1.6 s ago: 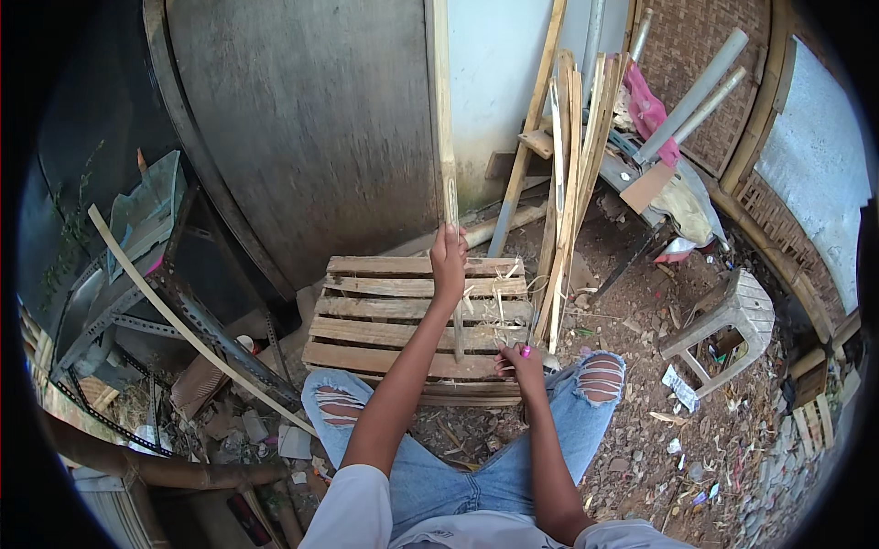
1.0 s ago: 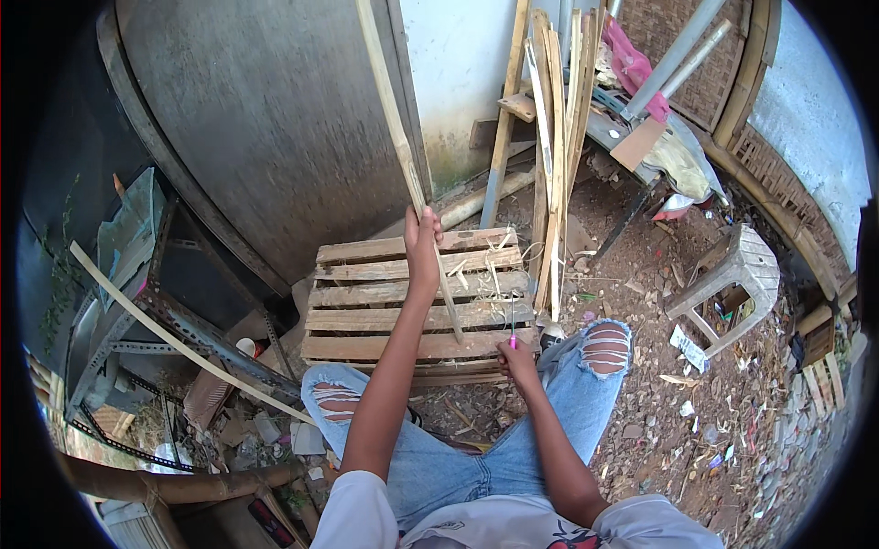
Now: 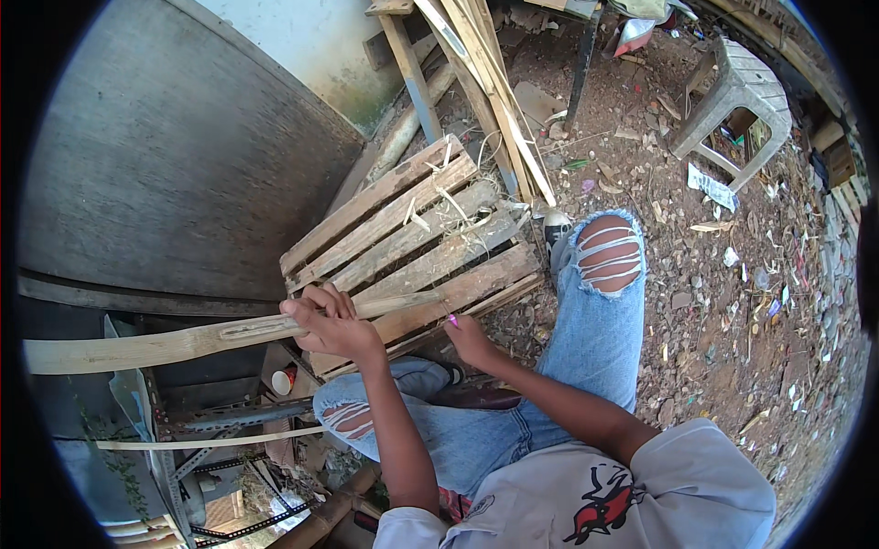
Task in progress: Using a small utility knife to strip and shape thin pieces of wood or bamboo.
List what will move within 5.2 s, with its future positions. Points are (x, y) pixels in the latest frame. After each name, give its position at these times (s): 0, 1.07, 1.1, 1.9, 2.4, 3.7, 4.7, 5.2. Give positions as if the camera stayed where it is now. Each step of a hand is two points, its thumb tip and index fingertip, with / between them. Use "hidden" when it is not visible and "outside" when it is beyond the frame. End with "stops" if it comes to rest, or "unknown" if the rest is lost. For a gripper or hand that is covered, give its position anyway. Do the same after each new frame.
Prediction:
long bamboo strip: (200, 342) (193, 360) (192, 362) (188, 364) (191, 371) (190, 374) (219, 331) (263, 237)
small pink-handled knife: (450, 317) (446, 326) (446, 325) (440, 329) (445, 325) (449, 329) (467, 306) (460, 303)
left hand: (284, 303)/(322, 318) (280, 313)/(318, 328) (280, 313)/(317, 327) (283, 315)/(317, 333) (281, 313)/(315, 328) (281, 323)/(312, 335) (295, 294)/(316, 310) (337, 257)/(360, 271)
right hand: (446, 322)/(452, 330) (446, 334)/(455, 345) (446, 331)/(454, 342) (438, 333)/(447, 343) (439, 332)/(446, 340) (447, 330)/(452, 339) (460, 315)/(465, 320) (461, 307)/(470, 314)

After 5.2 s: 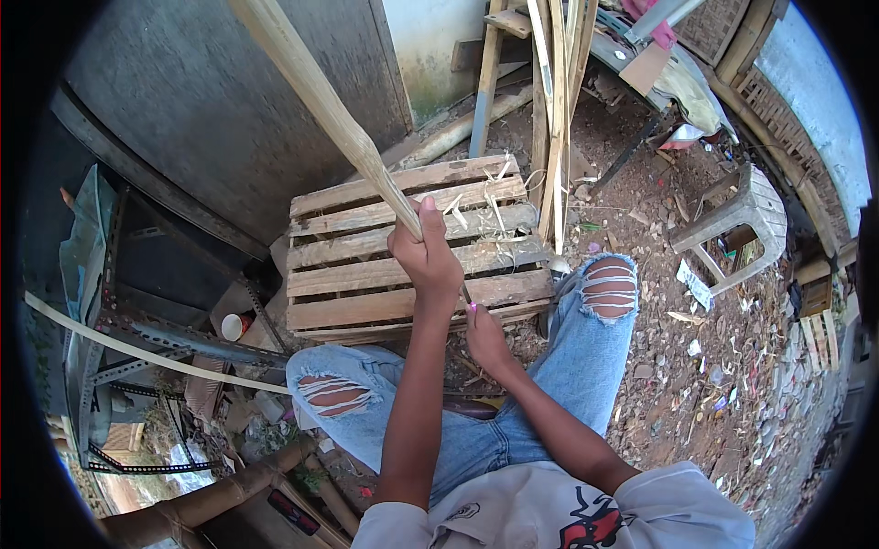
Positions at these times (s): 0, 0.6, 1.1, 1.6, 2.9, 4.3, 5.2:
long bamboo strip: (357, 145) (388, 143) (361, 161) (307, 193) (244, 220) (222, 239) (230, 237)
small pink-handled knife: (470, 305) (472, 307) (471, 311) (463, 310) (448, 309) (449, 312) (435, 315)
left hand: (427, 200)/(438, 225) (441, 197)/(448, 225) (433, 203)/(446, 232) (415, 207)/(427, 237) (375, 219)/(389, 254) (329, 235)/(346, 255) (357, 227)/(365, 253)
right hand: (472, 308)/(474, 319) (471, 307)/(474, 315) (469, 313)/(470, 322) (463, 312)/(464, 323) (452, 312)/(452, 319) (445, 315)/(445, 325) (444, 316)/(444, 326)

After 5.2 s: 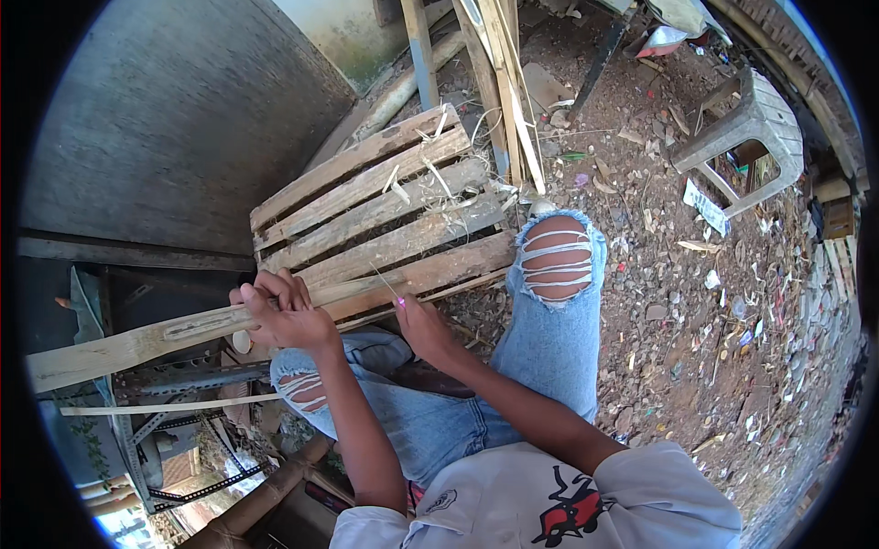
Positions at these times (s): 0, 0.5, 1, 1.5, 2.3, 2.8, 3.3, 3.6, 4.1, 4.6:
long bamboo strip: (146, 343) (171, 306) (182, 228) (189, 234) (160, 286) (137, 293) (148, 291) (146, 295) (143, 304) (139, 322)
small pink-handled knife: (398, 299) (419, 298) (429, 284) (447, 284) (410, 290) (401, 286) (409, 283) (416, 293) (410, 290) (409, 298)
left hand: (241, 282)/(262, 297) (255, 268)/(275, 289) (260, 242)/(276, 256) (265, 249)/(285, 268) (251, 257)/(275, 282) (235, 259)/(259, 279) (241, 258)/(262, 280) unknown
right hand: (406, 300)/(412, 307) (414, 300)/(421, 307) (426, 291)/(433, 296) (445, 285)/(450, 287) (413, 301)/(421, 301) (411, 302)/(413, 297) (415, 298)/(418, 292) (419, 304)/(421, 298) (419, 302)/(422, 296) (411, 307)/(417, 305)

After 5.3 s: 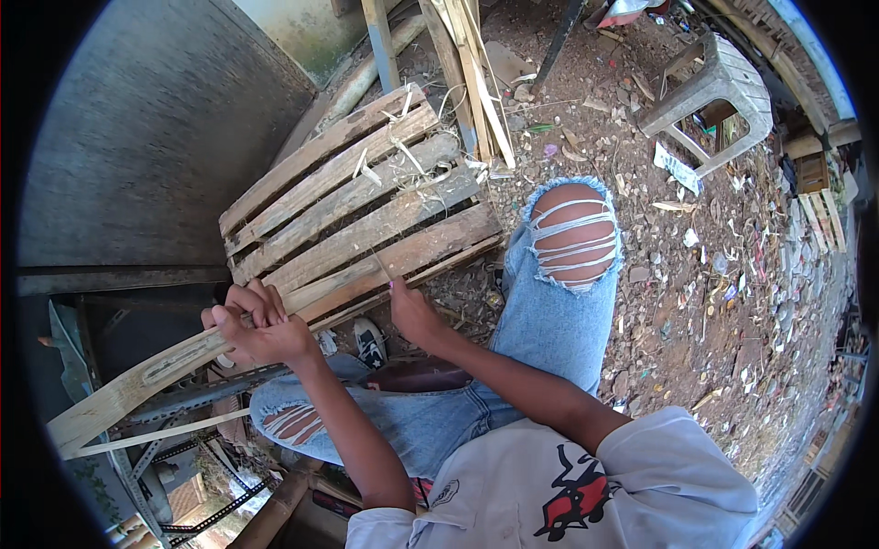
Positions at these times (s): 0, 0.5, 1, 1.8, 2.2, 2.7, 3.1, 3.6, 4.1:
long bamboo strip: (132, 388) (154, 430) (136, 405) (124, 403) (128, 409) (129, 409) (130, 408) (135, 410) (137, 409)
small pink-handled knife: (390, 283) (375, 297) (376, 298) (382, 297) (370, 301) (370, 298) (381, 296) stops
left hand: (211, 311)/(235, 318) (211, 338)/(234, 343) (193, 337)/(219, 344) (195, 328)/(218, 336) (193, 333)/(218, 339) (192, 335)/(217, 342) (194, 333)/(213, 335) (198, 332)/(214, 338) (202, 336)/(227, 342)
right hand: (393, 294)/(397, 291) (380, 305)/(386, 302) (377, 308)/(383, 307) (387, 306)/(392, 302) (383, 309)/(388, 307) (384, 308)/(387, 301) (389, 304)/(393, 301) stops

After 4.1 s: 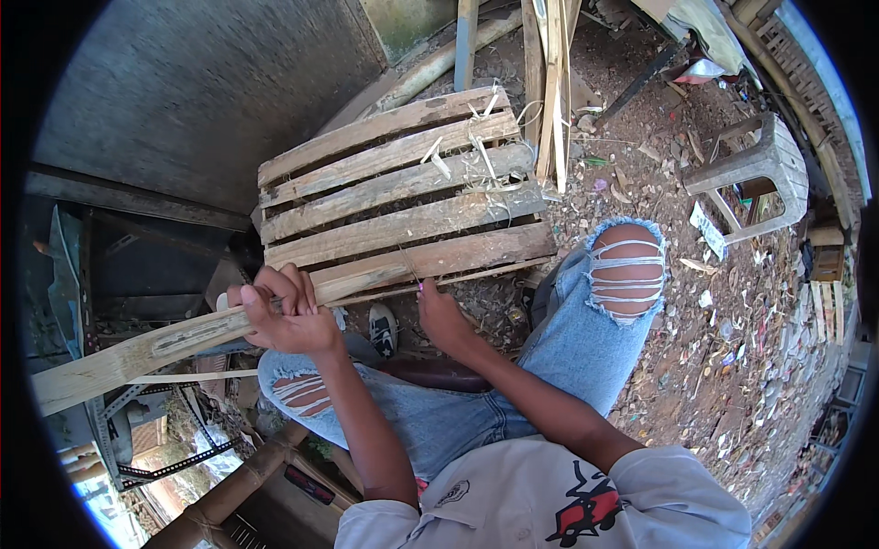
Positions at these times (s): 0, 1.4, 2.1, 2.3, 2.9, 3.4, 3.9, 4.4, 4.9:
long bamboo strip: (137, 357) (125, 324) (135, 335) (135, 332) (139, 339) (137, 333) (134, 342) (141, 342) (152, 344)
left hand: (240, 287)/(267, 301) (221, 268)/(250, 284) (239, 271)/(258, 287) (234, 273)/(255, 288) (237, 277)/(257, 286) (238, 271)/(258, 281) (230, 279)/(257, 295) (239, 279)/(263, 292) (254, 273)/(275, 287)

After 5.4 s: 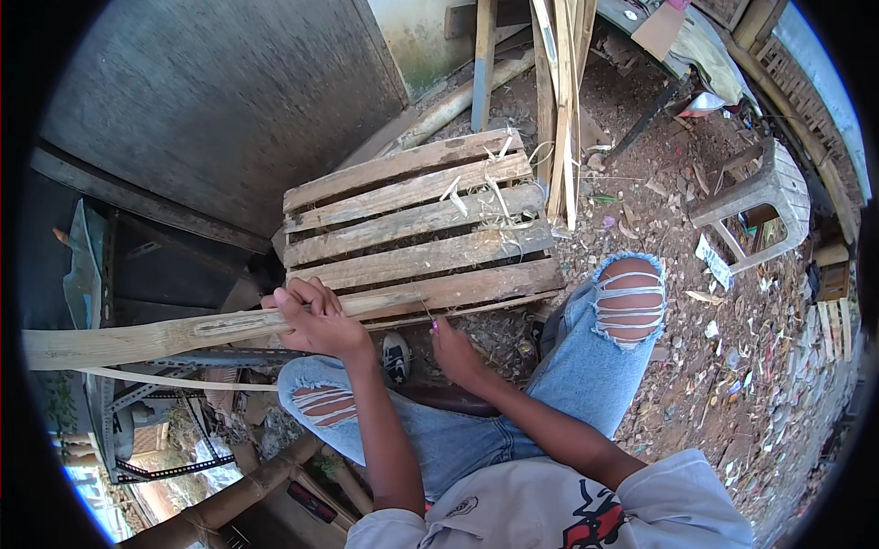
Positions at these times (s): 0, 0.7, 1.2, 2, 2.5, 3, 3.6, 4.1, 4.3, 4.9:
long bamboo strip: (173, 336) (179, 333) (178, 338) (166, 331) (172, 321) (194, 295) (208, 277) (198, 290) (189, 304) (176, 315)
left hand: (280, 287)/(296, 304) (284, 285)/(302, 301) (283, 287)/(302, 307) (272, 287)/(285, 295) (276, 280)/(299, 300) (284, 276)/(307, 294) (298, 267)/(320, 284) (291, 274)/(313, 296) (286, 279)/(306, 301) (275, 285)/(303, 305)
right hand: (437, 330)/(441, 329) (437, 333)/(443, 332) (439, 329)/(443, 330) (429, 329)/(437, 334) (429, 316)/(435, 318) (437, 311)/(446, 317) (433, 311)/(441, 317) (433, 310)/(440, 319) (428, 318)/(436, 324) (429, 321)/(436, 329)

